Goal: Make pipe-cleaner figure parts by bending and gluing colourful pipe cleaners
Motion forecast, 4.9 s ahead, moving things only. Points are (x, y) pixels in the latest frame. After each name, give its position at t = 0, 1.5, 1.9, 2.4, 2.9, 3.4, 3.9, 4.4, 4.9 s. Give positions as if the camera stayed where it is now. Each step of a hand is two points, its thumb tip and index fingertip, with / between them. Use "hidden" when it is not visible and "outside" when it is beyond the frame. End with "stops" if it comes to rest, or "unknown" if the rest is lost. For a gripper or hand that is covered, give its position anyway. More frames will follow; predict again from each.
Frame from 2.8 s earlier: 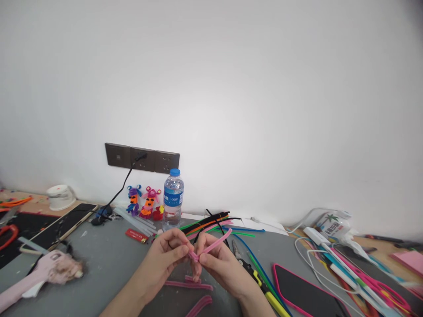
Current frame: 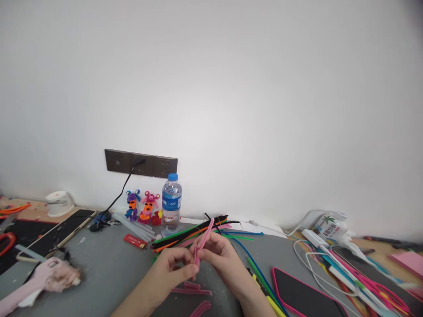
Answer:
pink pipe cleaner: (203, 240) (200, 237) (194, 245) (186, 241) (186, 244) (191, 264) (192, 284) (197, 258) (196, 250)
left hand: (201, 264)/(195, 275) (189, 246)/(187, 240) (184, 240)/(183, 239) (179, 236)/(177, 237) (181, 237)/(174, 234) (198, 263)/(182, 255) (200, 307)/(192, 275) (199, 265)/(192, 255) (200, 260)/(199, 279)
right hand: (198, 252)/(197, 249) (201, 237)/(204, 238) (187, 247)/(197, 250) (191, 246)/(197, 245) (197, 241)/(198, 244) (197, 248)/(196, 250) (190, 284)/(188, 281) (196, 249)/(198, 249) (196, 242)/(198, 243)

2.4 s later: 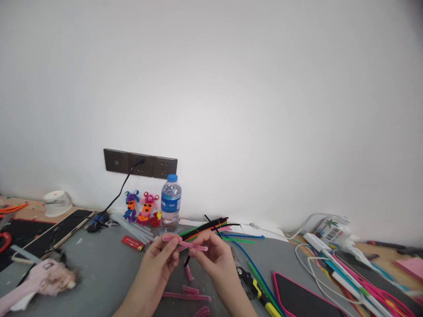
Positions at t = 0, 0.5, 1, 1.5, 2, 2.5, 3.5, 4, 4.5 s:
pink pipe cleaner: (184, 244) (185, 247) (190, 268) (190, 289) (196, 262) (195, 253) (193, 250) stops
left hand: (178, 239)/(176, 239) (180, 240)/(172, 237) (197, 267)/(181, 259) (198, 314)/(191, 279) (198, 269)/(190, 258) (199, 264)/(198, 283) (197, 258)/(198, 280) (195, 250)/(201, 273) (192, 249)/(196, 267)
right hand: (189, 249)/(196, 248) (196, 244)/(197, 247) (195, 251)/(195, 253) (188, 289)/(186, 286) (195, 252)/(197, 252) (194, 245)/(197, 246) (195, 243)/(199, 243) (196, 241)/(199, 244) (197, 241)/(203, 244)

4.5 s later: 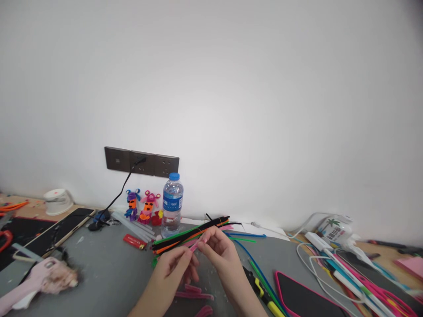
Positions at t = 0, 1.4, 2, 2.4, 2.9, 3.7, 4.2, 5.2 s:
pink pipe cleaner: (194, 247) (184, 250) (185, 252) (185, 253) (196, 256) (197, 263) (192, 267) (188, 263)
left hand: (195, 248)/(198, 267) (192, 248)/(190, 255) (185, 251)/(188, 253) (189, 254)/(189, 254) (198, 259)/(201, 273) (203, 267)/(204, 273) (201, 257)/(195, 272) (194, 247)/(189, 268)
right hand: (200, 240)/(206, 244) (197, 247)/(199, 255) (193, 247)/(194, 255) (192, 246)/(192, 254) (197, 246)/(199, 253) (196, 250)/(198, 254) (196, 249)/(196, 251) (195, 249)/(192, 255)

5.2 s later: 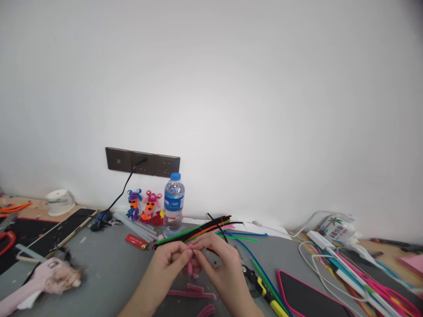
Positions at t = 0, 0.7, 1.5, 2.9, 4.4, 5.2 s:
pink pipe cleaner: (190, 262) (190, 261) (176, 241) (191, 271) (194, 257) (190, 272)
left hand: (196, 247)/(191, 267) (193, 247)/(190, 266) (177, 234)/(181, 235) (200, 256)/(198, 275) (200, 256)/(205, 270) (199, 254)/(194, 276)
right hand: (197, 249)/(194, 254) (195, 251)/(194, 259) (184, 262)/(173, 238) (197, 258)/(195, 259) (196, 250)/(195, 255) (194, 248)/(196, 256)

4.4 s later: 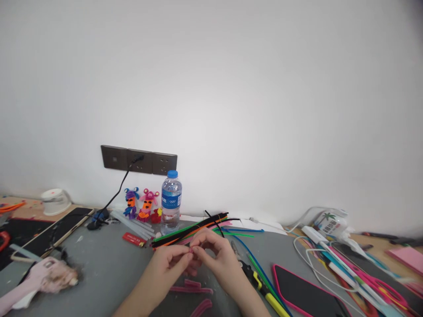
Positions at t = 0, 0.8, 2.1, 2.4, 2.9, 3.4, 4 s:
pink pipe cleaner: (191, 254) (187, 268) (187, 254) (188, 255) (190, 273) (190, 278) (190, 278)
long pink pipe cleaner: (188, 290) (188, 290) (188, 290) (188, 290) (188, 290) (188, 290) (180, 305)
left hand: (197, 252)/(202, 265) (196, 251)/(191, 272) (185, 252)/(189, 259) (187, 255)/(191, 260) (186, 277)/(199, 278) (189, 255)/(195, 259) (183, 248)/(189, 252)
right hand: (193, 247)/(192, 252) (191, 245)/(193, 253) (198, 259)/(195, 264) (195, 268)/(187, 265) (204, 261)/(193, 259) (206, 273)/(193, 273) (209, 296)/(202, 296)

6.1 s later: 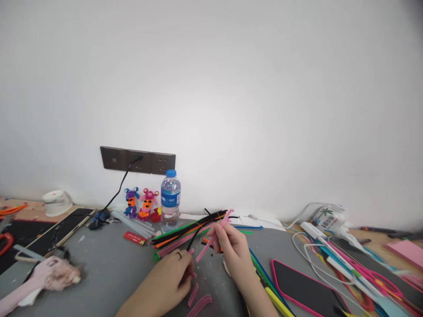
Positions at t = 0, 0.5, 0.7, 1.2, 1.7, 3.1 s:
pink pipe cleaner: (189, 259) (189, 250) (190, 246) (189, 250) (192, 256) (203, 281)
long pink pipe cleaner: (214, 235) (212, 233) (210, 233) (208, 235) (215, 243) (222, 257)
left hand: (185, 276)/(193, 278) (193, 252)/(195, 252) (195, 249)/(198, 249) (192, 245)/(196, 243) (195, 248)/(200, 250) (204, 272)/(196, 275)
right hand: (217, 224)/(209, 237) (216, 224)/(212, 233) (210, 227)/(208, 239) (206, 228)/(206, 242) (199, 247)/(201, 250) (218, 279)/(217, 277)

